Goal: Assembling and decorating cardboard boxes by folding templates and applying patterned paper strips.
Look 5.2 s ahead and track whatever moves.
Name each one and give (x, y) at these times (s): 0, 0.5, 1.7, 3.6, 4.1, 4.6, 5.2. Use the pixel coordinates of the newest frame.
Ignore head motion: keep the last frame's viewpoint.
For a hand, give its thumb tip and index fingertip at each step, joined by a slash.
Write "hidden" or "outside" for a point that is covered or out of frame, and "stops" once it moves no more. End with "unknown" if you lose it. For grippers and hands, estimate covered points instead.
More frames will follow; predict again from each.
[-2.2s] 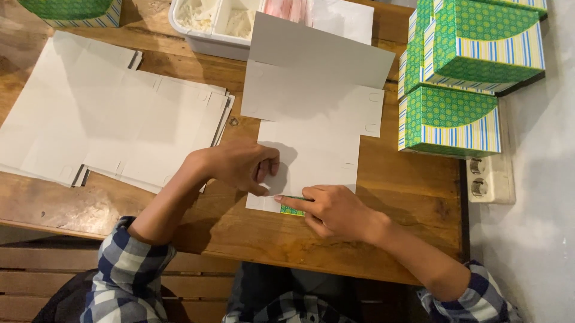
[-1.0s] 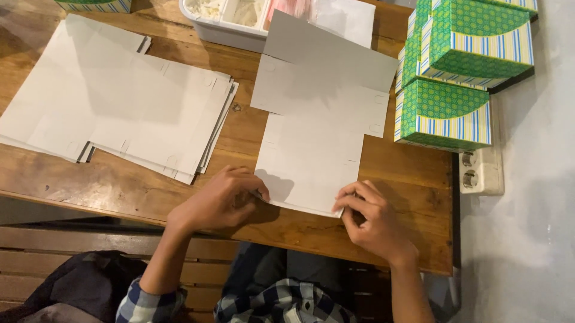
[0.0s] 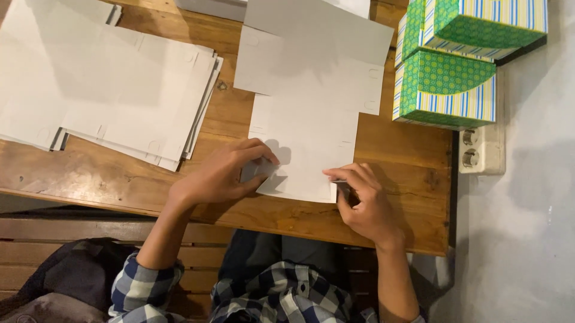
white cardboard box template with green patterned side: (307, 100) (308, 112) stops
left hand: (263, 183)/(273, 166) (275, 209)/(268, 205) (315, 209)/(328, 170) unknown
right hand: (339, 187)/(323, 178) (372, 201)/(351, 200) (348, 193)/(347, 173) (334, 173)/(339, 163) stops

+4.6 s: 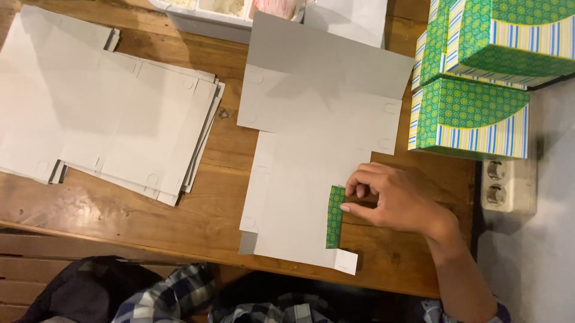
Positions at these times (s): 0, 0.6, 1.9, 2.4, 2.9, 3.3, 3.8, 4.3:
right hand: (348, 209)/(352, 200) (345, 209)/(354, 203) (346, 205)/(354, 194) (343, 228)/(353, 188) (340, 249)/(349, 187) (349, 198)/(359, 176) (349, 209)/(354, 184) (344, 225)/(358, 194)

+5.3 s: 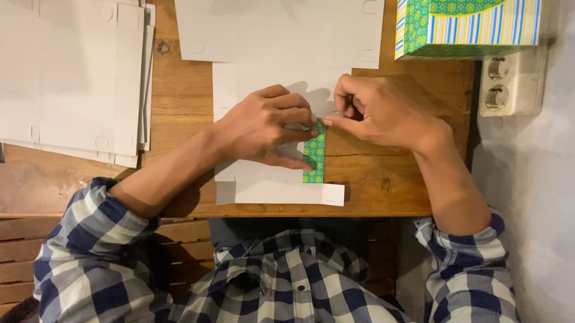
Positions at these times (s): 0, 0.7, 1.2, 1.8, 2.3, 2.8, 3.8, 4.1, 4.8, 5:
white cardboard box template with green patterned side: (281, 69) (282, 71) (281, 73) (276, 79) (268, 78) (275, 82) (274, 71) stops
left hand: (315, 171)/(308, 139) (316, 169)/(308, 142) (242, 137)/(229, 110) (253, 195)/(210, 157) (253, 197)/(215, 159) (243, 174)/(253, 157) (232, 128)/(234, 112) (232, 123)/(235, 111) (231, 142)/(231, 112) (231, 152)/(233, 114)
right hand: (328, 126)/(343, 112) (326, 157)/(335, 120) (322, 186)/(328, 123) (320, 175)/(252, 136) (300, 178)/(242, 146) (280, 151)/(269, 129) (242, 177)/(245, 128) (239, 181)/(239, 138) (247, 179)/(244, 137) (248, 177)/(245, 137)

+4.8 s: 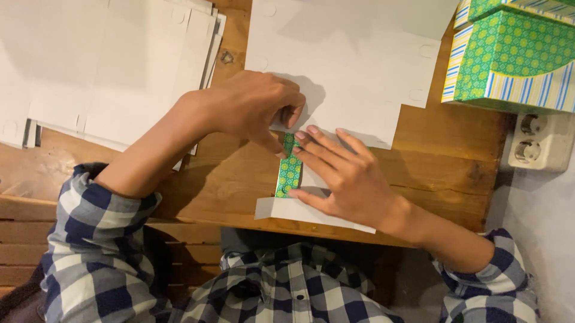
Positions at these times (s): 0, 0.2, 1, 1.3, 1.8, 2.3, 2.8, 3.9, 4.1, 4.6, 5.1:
left hand: (278, 154)/(283, 126) (276, 164)/(284, 127) (280, 190)/(311, 111) (281, 146)/(301, 108) (281, 150)/(298, 112) (278, 169)/(302, 116) (281, 174)/(304, 115) (286, 131)/(306, 102) (280, 136)/(306, 104) (280, 168)/(313, 106) (277, 182)/(314, 107)

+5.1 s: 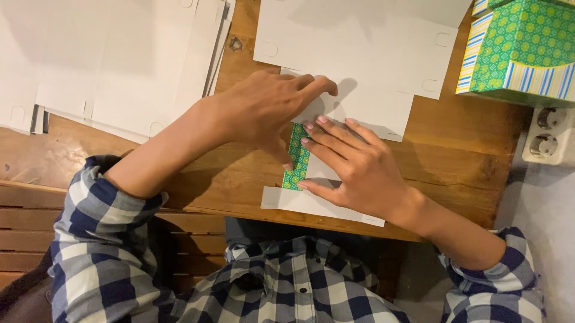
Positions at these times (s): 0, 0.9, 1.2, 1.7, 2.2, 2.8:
white cardboard box template with green patterned side: (348, 83) (352, 83) (354, 88) (382, 168) (452, 264) (320, 178)
left hand: (285, 173)/(325, 97) (281, 165)/(317, 122) (277, 155)/(295, 135) (272, 216)/(259, 206) outside/(247, 308) (314, 134)/(314, 82)
right hand: (298, 181)/(304, 141) (382, 164)/(341, 161) (391, 177)/(391, 179) (494, 202)/(507, 176) outside (389, 120)/(396, 104)

